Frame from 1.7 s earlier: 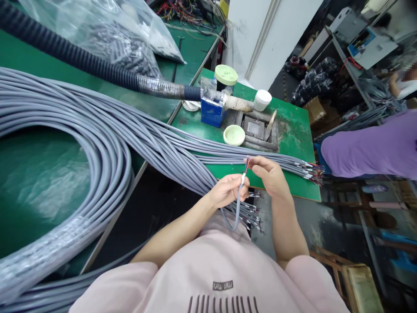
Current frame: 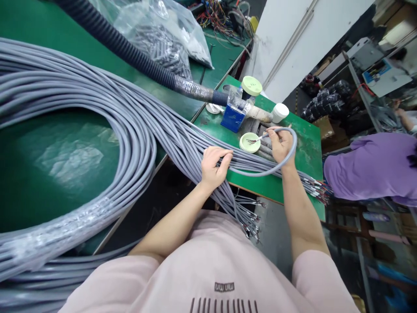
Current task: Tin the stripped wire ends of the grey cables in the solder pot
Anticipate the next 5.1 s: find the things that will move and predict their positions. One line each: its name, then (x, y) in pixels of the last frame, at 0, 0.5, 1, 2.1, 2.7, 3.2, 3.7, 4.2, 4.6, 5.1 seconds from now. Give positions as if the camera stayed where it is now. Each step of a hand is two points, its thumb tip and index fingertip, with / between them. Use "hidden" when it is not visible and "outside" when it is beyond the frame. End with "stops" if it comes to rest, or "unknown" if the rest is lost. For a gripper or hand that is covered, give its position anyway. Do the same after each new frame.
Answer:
grey cable with stripped ends: (294, 142) (284, 140) (298, 131) (294, 134) (285, 210) (273, 218) (276, 220) (273, 220) (272, 221) (285, 205)
left hand: (230, 156)/(233, 154) (230, 156)/(233, 155) (226, 156)/(225, 146) (229, 157)/(229, 148) (262, 182)/(265, 173) (263, 184)/(267, 191) (260, 183)/(259, 186) (258, 180)/(253, 187) (258, 183)/(250, 189) unknown
right hand: (270, 131)/(266, 131) (259, 130)/(257, 132) (289, 121)/(286, 122) (291, 125)/(287, 128) (275, 198)/(276, 189) (261, 210)/(267, 206) (267, 207)/(267, 199) (263, 204)/(262, 196) (262, 204)/(260, 197) (276, 218)/(274, 207)

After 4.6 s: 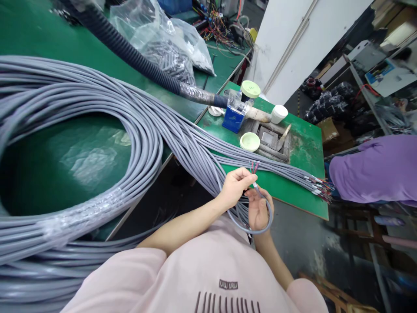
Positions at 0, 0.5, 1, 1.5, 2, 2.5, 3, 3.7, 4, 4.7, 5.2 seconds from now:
grey cable with stripped ends: (270, 214) (284, 199) (272, 222) (259, 218) (260, 220) (274, 171) hidden hidden hidden hidden hidden
grey cable with stripped ends: hidden hidden hidden hidden hidden hidden hidden (284, 186) (287, 186) (273, 225) (275, 218)
right hand: (261, 198)/(259, 191) (275, 212)/(273, 202) (263, 209)/(265, 198) (252, 213)/(251, 201) (253, 213)/(254, 201) (266, 234)/(264, 221) (258, 192)/(253, 185) (304, 179)/(299, 183) (320, 194)/(312, 192) (269, 209)/(263, 209) (274, 198)/(266, 201)

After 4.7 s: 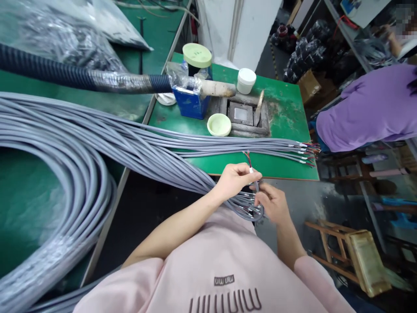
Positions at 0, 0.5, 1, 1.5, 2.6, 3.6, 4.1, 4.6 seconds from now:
grey cable with stripped ends: (261, 209) (260, 202) (259, 203) (257, 204) (255, 202) (263, 167) (267, 156) (274, 144)
left hand: (262, 174)/(255, 179) (246, 160)/(243, 161) (246, 160)/(243, 156) (246, 159)/(240, 160) (242, 165)/(239, 165) (222, 154)/(223, 154) stops
right hand: (256, 192)/(250, 194) (257, 180)/(250, 185) (255, 180)/(248, 186) (253, 180)/(247, 186) (244, 163)/(243, 165) (221, 121)/(226, 126) (230, 113)/(234, 118) (249, 108)/(251, 111)

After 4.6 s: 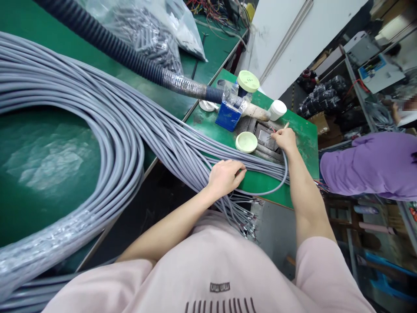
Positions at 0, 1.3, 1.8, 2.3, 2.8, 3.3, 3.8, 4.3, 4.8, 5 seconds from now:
grey cable with stripped ends: (286, 172) (285, 169) (286, 197) (273, 212) (265, 209) (271, 218) (270, 218) (267, 219) (260, 210) (258, 209)
left hand: (245, 171)/(244, 171) (245, 170)/(244, 171) (251, 172)/(249, 170) (265, 178)/(264, 172) (261, 177)/(262, 180) (268, 190)/(268, 191) (271, 197)/(263, 200) (267, 192)/(266, 196) (258, 183)/(259, 183) (254, 179)/(258, 180)
right hand: (273, 135)/(273, 137) (271, 135)/(273, 136) (275, 154)/(276, 163) (264, 172)/(265, 182) (262, 192)/(256, 198) (266, 186)/(268, 184) (273, 177)/(272, 184) (265, 182)/(265, 183) (270, 183)/(267, 183) (264, 193)/(259, 189)

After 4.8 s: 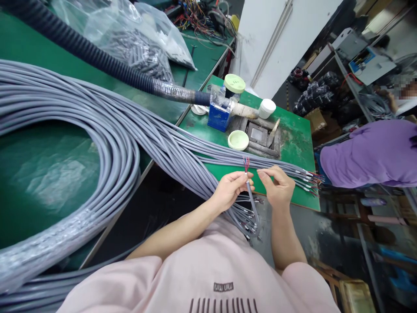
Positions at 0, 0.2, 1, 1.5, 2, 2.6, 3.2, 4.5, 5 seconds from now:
grey cable with stripped ends: (252, 202) (250, 201) (286, 146) (277, 142) (285, 137) (287, 133) (284, 135) (254, 221) (255, 221)
left hand: (248, 176)/(251, 177) (245, 172)/(249, 173) (232, 162)/(235, 161) (234, 162)/(237, 162) (234, 162)/(236, 162) (234, 163)/(236, 162) (234, 163)/(236, 162) (252, 184)/(259, 195) (252, 187)/(259, 194)
right hand: (260, 174)/(257, 174) (255, 185)/(249, 180) (258, 128)/(253, 128) (246, 127)/(241, 129) (256, 120)/(252, 121) (272, 119)/(270, 121) (270, 122)/(267, 124) (258, 211)/(245, 206) (257, 211)/(245, 207)

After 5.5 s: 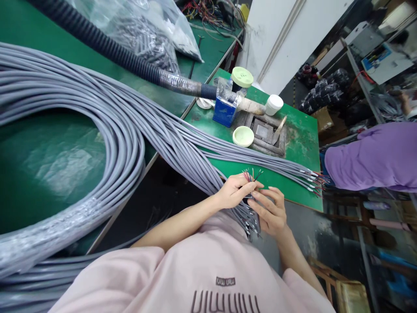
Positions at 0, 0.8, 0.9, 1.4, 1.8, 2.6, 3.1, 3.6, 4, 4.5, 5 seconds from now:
grey cable with stripped ends: (257, 219) (256, 219) (256, 219) (272, 167) hidden hidden hidden hidden hidden hidden hidden
grey cable with stripped ends: hidden hidden hidden hidden hidden (266, 214) (263, 217) (260, 216) (257, 214) (256, 212) (254, 213)
left hand: (256, 185)/(262, 192) (254, 182)/(261, 192) (253, 181)/(261, 191) (246, 170)/(249, 166) (249, 165)/(249, 163) (271, 190)/(270, 191) (268, 187)/(264, 185) (261, 178)/(261, 175) (261, 176)/(259, 173) (255, 176)/(254, 178) (255, 175)/(255, 174)
right hand: (259, 208)/(248, 204) (258, 209)/(248, 203) (258, 209)/(248, 203) (301, 228)/(294, 222) (256, 217)/(251, 212) (264, 207)/(251, 204) (263, 200)/(251, 202) (260, 199)/(249, 201) (257, 197)/(246, 200) (255, 195)/(245, 197) (252, 193)/(243, 197)

